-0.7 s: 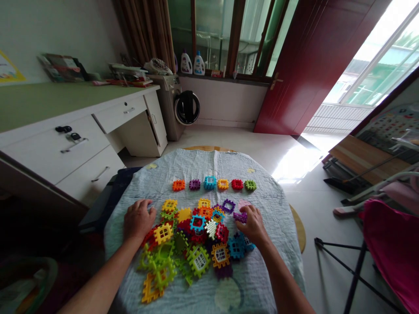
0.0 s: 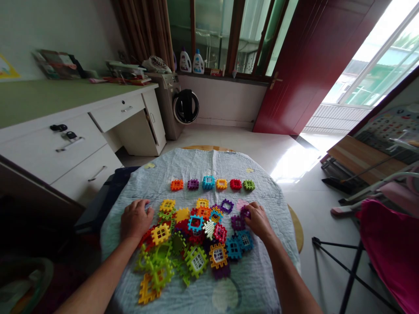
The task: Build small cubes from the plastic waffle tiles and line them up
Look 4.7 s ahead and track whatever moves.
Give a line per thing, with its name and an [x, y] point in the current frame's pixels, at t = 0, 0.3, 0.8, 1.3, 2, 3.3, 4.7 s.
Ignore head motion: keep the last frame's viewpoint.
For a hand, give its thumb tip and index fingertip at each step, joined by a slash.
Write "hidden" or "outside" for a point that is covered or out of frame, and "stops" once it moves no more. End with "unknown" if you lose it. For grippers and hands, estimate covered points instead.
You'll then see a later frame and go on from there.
purple window tile: [245, 212] [249, 210] [248, 214] [254, 204] [262, 192] [261, 187] [261, 187]
dark purple frame tile: [227, 206] [227, 206] [227, 206] [227, 206] [227, 206] [226, 206] [234, 216]
right hand: [248, 218]/[243, 212] [253, 206]/[247, 204] [249, 220]/[248, 209] [239, 233]/[234, 218] [263, 199]/[260, 189] [236, 214]/[226, 204] [207, 237]/[207, 220]

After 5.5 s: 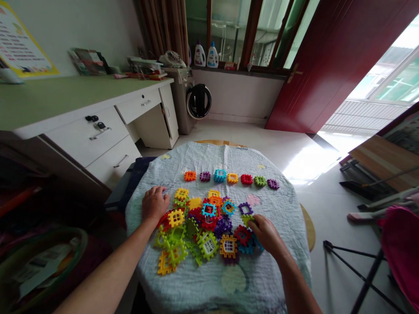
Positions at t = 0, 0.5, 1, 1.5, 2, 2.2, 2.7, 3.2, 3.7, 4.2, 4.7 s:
purple window tile: [273, 184] [273, 184] [273, 184] [273, 184] [273, 184] [273, 184] [273, 184] [273, 183] [272, 184] [210, 171] [203, 174]
right hand: [249, 221]/[250, 227] [251, 220]/[250, 213] [231, 224]/[230, 223] [248, 231]/[234, 222] [236, 228]/[234, 218] [236, 229]/[233, 218] [236, 224]/[234, 209] [278, 192]/[274, 176] [274, 189]/[273, 183] [211, 178]/[210, 169] [206, 180]/[204, 174]

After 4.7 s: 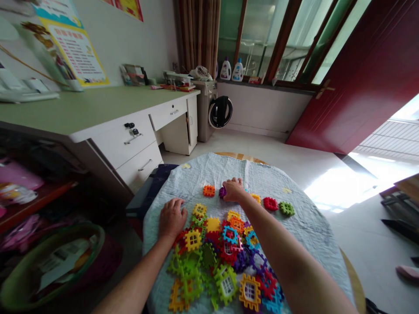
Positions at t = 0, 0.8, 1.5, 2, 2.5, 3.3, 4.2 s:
dark purple frame tile: [271, 243] [271, 243] [270, 243] [269, 243] [273, 234] [299, 213] [301, 214]
dark purple frame tile: [259, 261] [259, 261] [267, 248] hidden hidden hidden hidden
right hand: [226, 198]/[224, 190] [280, 237]/[275, 227] [266, 258]/[263, 240] [276, 251]/[264, 235] [277, 245]/[272, 231] [303, 220]/[296, 210] [306, 220]/[302, 204]

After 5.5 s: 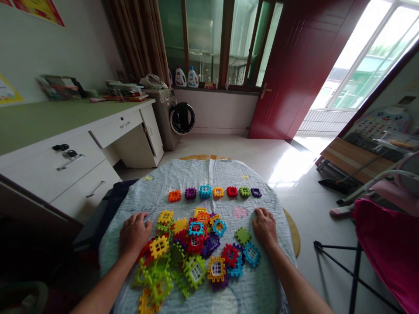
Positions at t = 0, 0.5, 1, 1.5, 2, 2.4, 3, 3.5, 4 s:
light blue frame tile: [196, 229] [196, 229] [196, 229] [196, 229] [197, 228] [202, 228] [187, 219] [188, 225] [189, 228]
left hand: [147, 220]/[147, 215] [147, 220]/[147, 215] [147, 220]/[147, 215] [148, 221]/[148, 216] [190, 231]/[192, 224] [199, 230]/[200, 232] [184, 220]/[183, 221] [185, 226]/[184, 226] [184, 227]/[183, 229]

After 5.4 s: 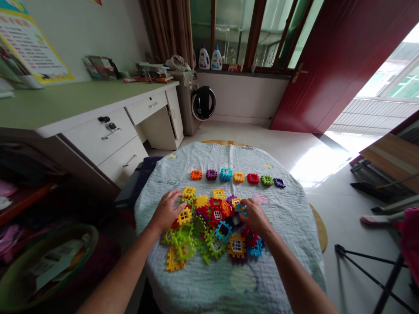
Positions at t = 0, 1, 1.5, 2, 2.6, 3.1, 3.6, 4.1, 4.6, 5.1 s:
light blue frame tile: [223, 231] [223, 231] [223, 231] [222, 232] [245, 191] [225, 172] stops
light blue arch tile: [242, 208] [247, 205] [233, 225] hidden hidden hidden hidden hidden hidden hidden
yellow window tile: [236, 204] [236, 204] [236, 204] [236, 204] [236, 204] [236, 204] [236, 204] [240, 205] [239, 205] [244, 200]
left hand: [185, 203]/[184, 198] [215, 207]/[219, 203] [201, 217]/[206, 210] [191, 205]/[190, 198] [182, 195]/[182, 192] [182, 196]/[181, 195] [178, 196]/[183, 194] [180, 199]/[183, 197] [180, 198]/[183, 196] [177, 191]/[180, 192]
right hand: [243, 213]/[239, 205] [246, 211]/[246, 201] [236, 235]/[230, 217] [222, 242]/[220, 222] [246, 198]/[241, 184] [227, 176]/[224, 167] [234, 185]/[233, 173] [245, 214]/[242, 206] [246, 211]/[243, 206] [245, 202]/[243, 201]

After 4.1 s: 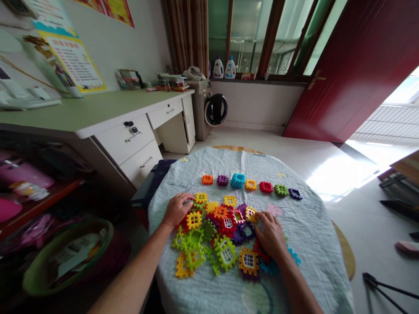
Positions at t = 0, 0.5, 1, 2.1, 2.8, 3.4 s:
yellow frame tile: hidden hidden hidden [255, 196] [269, 211] [258, 212]
right hand: [256, 225]/[254, 216] [257, 222]/[254, 215] [257, 211]/[254, 210] [258, 194]/[256, 191] [267, 216]/[264, 205] [260, 221]/[251, 207]

